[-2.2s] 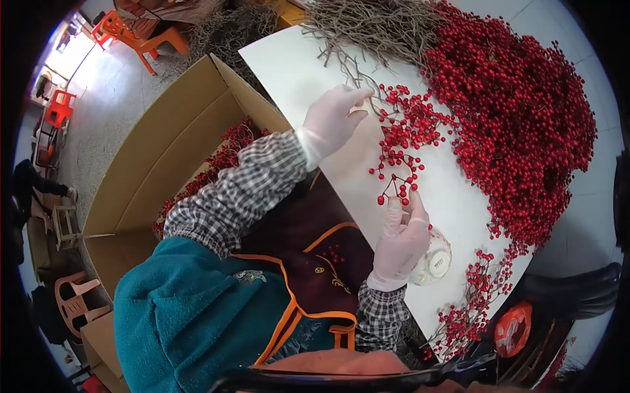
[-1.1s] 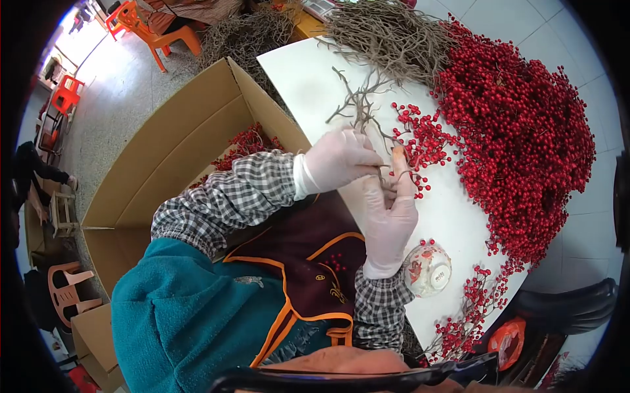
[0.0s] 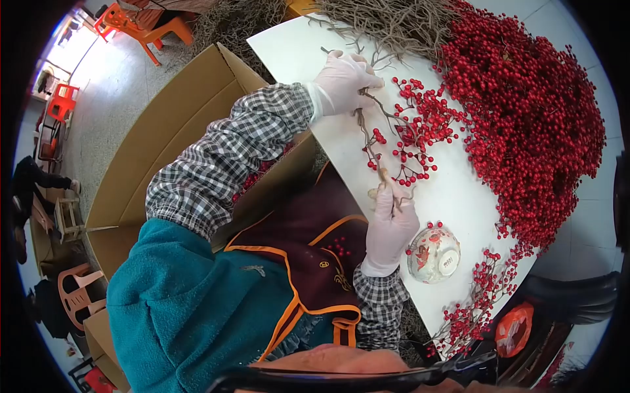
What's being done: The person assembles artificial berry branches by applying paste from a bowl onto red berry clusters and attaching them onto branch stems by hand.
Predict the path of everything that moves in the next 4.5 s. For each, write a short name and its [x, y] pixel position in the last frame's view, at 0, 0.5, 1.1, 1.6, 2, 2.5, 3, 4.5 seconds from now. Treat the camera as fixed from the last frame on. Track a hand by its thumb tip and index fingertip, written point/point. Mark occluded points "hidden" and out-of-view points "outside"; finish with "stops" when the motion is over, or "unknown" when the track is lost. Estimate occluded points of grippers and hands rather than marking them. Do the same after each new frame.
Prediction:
long forked brown branch stem: [382, 175] [389, 186] [383, 208] [340, 209] [387, 218] [393, 220] [398, 221] [437, 314]
tangled bunch of bare brown twigs: [362, 88] [355, 94] [359, 92] [357, 91] [353, 90] [356, 98] [346, 87] [346, 87]
small red berry cluster: [375, 147] [375, 147] [375, 147] [375, 147] [375, 147] [375, 147] [375, 147] [387, 154]
left hand: [369, 97]/[378, 85] [360, 82]/[364, 78] [359, 73]/[358, 69] [359, 69]/[357, 65] [363, 64]/[363, 54] [372, 63]/[375, 52] [397, 125]/[403, 111] [367, 156]/[372, 149]
right hand: [388, 186]/[389, 175] [402, 215]/[399, 205] [392, 238]/[388, 225] [376, 239]/[374, 224] [413, 252]/[410, 247] [419, 247]/[414, 240] [419, 240]/[410, 234] [461, 301]/[459, 282]

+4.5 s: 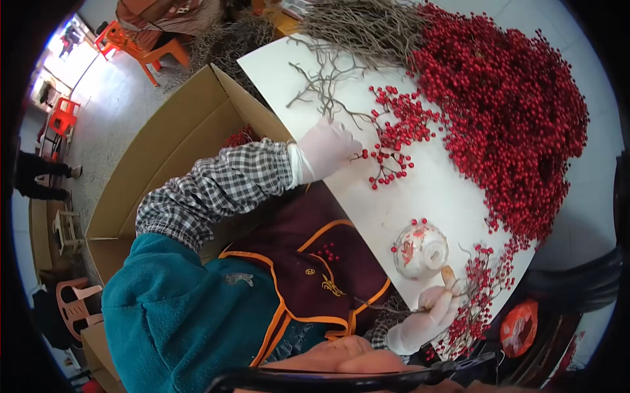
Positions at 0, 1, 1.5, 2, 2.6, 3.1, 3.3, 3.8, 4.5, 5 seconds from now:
long forked brown branch stem: [425, 309] [443, 304] [466, 297] [451, 283] [443, 280] [454, 274] [445, 266] [427, 256] [425, 258] [418, 257]
small red berry cluster: [364, 154] [364, 174] [391, 212] [418, 226] [419, 223] [420, 220] [420, 219] [418, 221] stops
left hand: [345, 158]/[351, 151] [348, 185]/[364, 165] [377, 220]/[398, 203] [403, 237]/[423, 220] unknown
right hand: [449, 294]/[446, 275] [447, 292]/[446, 288] [468, 286]/[467, 283] [444, 273]/[443, 288] [440, 274]/[441, 278] [442, 270]/[442, 274] [431, 260]/[431, 263] [414, 249]/[414, 249] [411, 252]/[412, 256] [409, 251]/[407, 256]

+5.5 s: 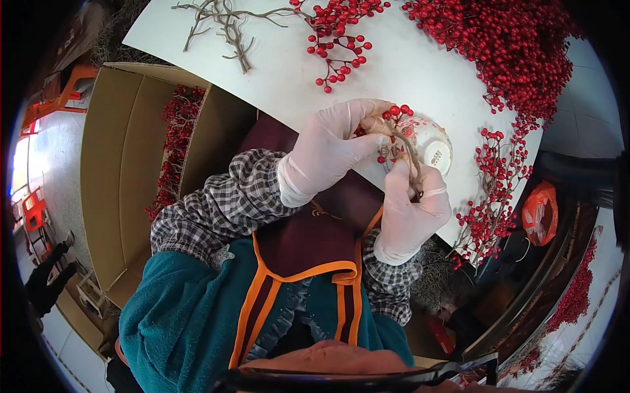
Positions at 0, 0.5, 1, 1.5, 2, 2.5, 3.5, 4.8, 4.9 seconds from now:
long forked brown branch stem: [414, 167] [411, 165] [399, 165] [397, 164] [384, 141] [439, 156] [470, 170] [490, 192] [493, 184]
small red berry cluster: [392, 119] [389, 124] [389, 128] [389, 130] [351, 99] [393, 111] [454, 113] [491, 121] [483, 123]
small red berry cluster: [341, 62] [341, 62] [341, 62] [341, 62] [341, 62] [341, 62] [336, 103] [378, 115] [374, 115]
left hand: [379, 143]/[389, 110] [380, 145]/[387, 112] [375, 145]/[385, 114] [373, 147]/[384, 119] [348, 122]/[353, 82] [320, 99]/[314, 65] [334, 107]/[355, 97] [381, 137]/[390, 124] [379, 139]/[390, 126]
right hand: [399, 166]/[401, 170] [396, 161]/[396, 166] [392, 161]/[391, 162] [386, 159]/[390, 155] [385, 175]/[433, 154] [429, 186]/[440, 175] [461, 185]/[461, 174] [473, 186]/[477, 182] [483, 188]/[478, 179]

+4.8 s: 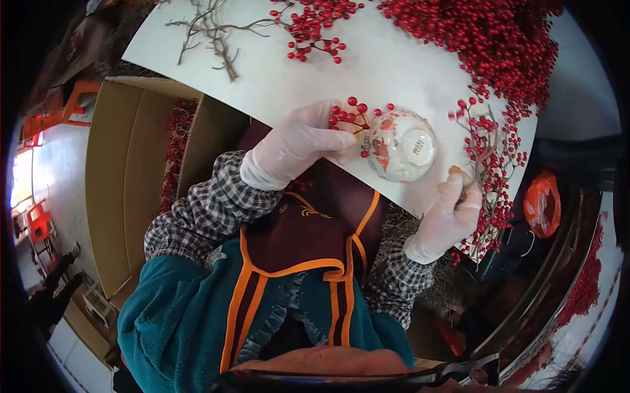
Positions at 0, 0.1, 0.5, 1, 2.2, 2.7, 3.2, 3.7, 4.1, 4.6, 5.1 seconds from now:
long forked brown branch stem: [472, 180] [475, 172] [469, 198] [406, 187] [390, 184] [446, 170] [447, 164] [421, 167] [414, 165] [406, 161] [394, 155]
small red berry cluster: [467, 110] [459, 113] [501, 165] [464, 199] [364, 165] [494, 160] [486, 154] [490, 168] [494, 160] [491, 149] [481, 138]
small red berry cluster: [348, 115] [344, 116] [349, 113] [428, 116] [395, 116] [369, 123] [365, 121] [365, 137] [356, 140] [345, 137] [343, 130]
left hand: [353, 135]/[363, 123] [352, 137]/[363, 124] [353, 133]/[368, 123] [422, 142]/[435, 116] [396, 135]/[407, 113] [366, 141]/[376, 131] [366, 136]/[380, 130] [365, 142]/[383, 142] [361, 148]/[383, 148] [354, 139]/[371, 150] [349, 124]/[373, 141]
right hand: [454, 176]/[459, 171] [465, 177]/[459, 168] [480, 205]/[452, 209] [421, 193]/[379, 208] [379, 191]/[391, 177] [440, 180]/[446, 168] [441, 178]/[449, 166] [409, 174]/[409, 162] [408, 175]/[402, 164] [395, 172]/[403, 158] [385, 163]/[384, 161]

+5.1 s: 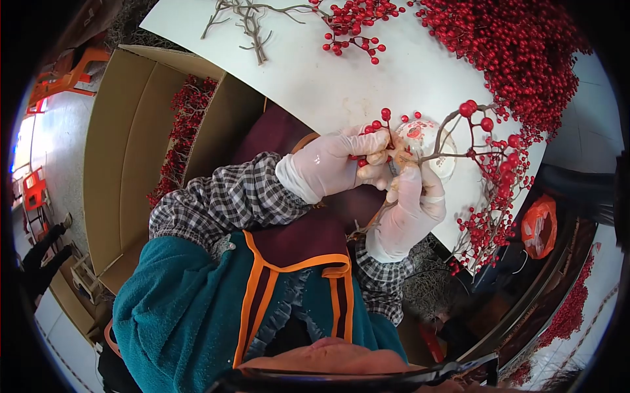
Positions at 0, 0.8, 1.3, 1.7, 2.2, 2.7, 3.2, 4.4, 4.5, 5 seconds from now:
long forked brown branch stem: [418, 162] [424, 164] [418, 162] [413, 161] [408, 159] [409, 159] [408, 158] [404, 165] stops
small red berry cluster: [502, 159] [507, 168] [496, 173] [489, 167] [479, 162] [489, 169] [488, 164] [469, 187] [477, 186] [455, 194]
left hand: [378, 125]/[399, 146] [379, 127]/[396, 152] [376, 131]/[387, 159] [376, 131]/[388, 155] [375, 132]/[379, 160] [379, 136]/[388, 155] [380, 138]/[378, 160] [378, 141]/[397, 138] [378, 140]/[398, 138] [381, 146]/[401, 145]
right hand: [408, 169]/[408, 166] [410, 172]/[412, 163] [403, 169]/[412, 157] [404, 167]/[403, 154] [391, 167]/[400, 159] [396, 165]/[404, 155] [392, 164]/[401, 154] [395, 167]/[389, 162] [395, 167]/[390, 162] [389, 165]/[381, 166]

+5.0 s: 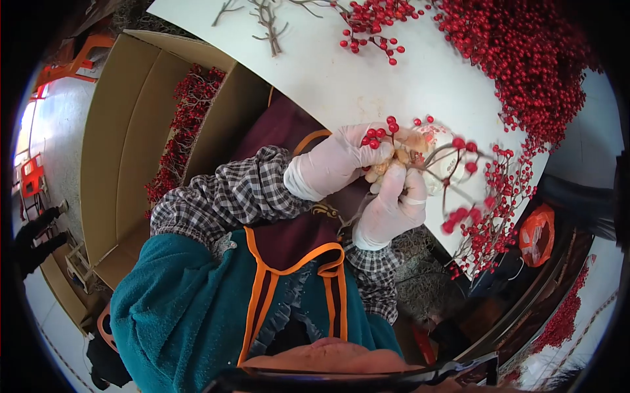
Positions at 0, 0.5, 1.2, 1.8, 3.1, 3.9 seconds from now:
long forked brown branch stem: [411, 167] [402, 161] [402, 142] [487, 216] [501, 182] [496, 116]
small red berry cluster: [463, 201] [481, 177] [487, 142] [568, 237] [589, 162] [563, 76]
small red berry cluster: [379, 137] [380, 121] [370, 102] [371, 49] [387, 92] [439, 124]
small red berry cluster: [373, 45] [373, 45] [373, 45] [373, 45] [398, 101] [397, 66]
left hand: [394, 149]/[412, 149] [385, 137]/[409, 124] [384, 115]/[403, 112] [359, 60]/[369, 32] [365, 87]/[363, 85] [357, 23]/[368, 32]
right hand: [400, 168]/[391, 168] [417, 184]/[400, 147] [389, 200]/[396, 180] [486, 223]/[478, 203] [473, 196]/[493, 177] [463, 138]/[491, 123]

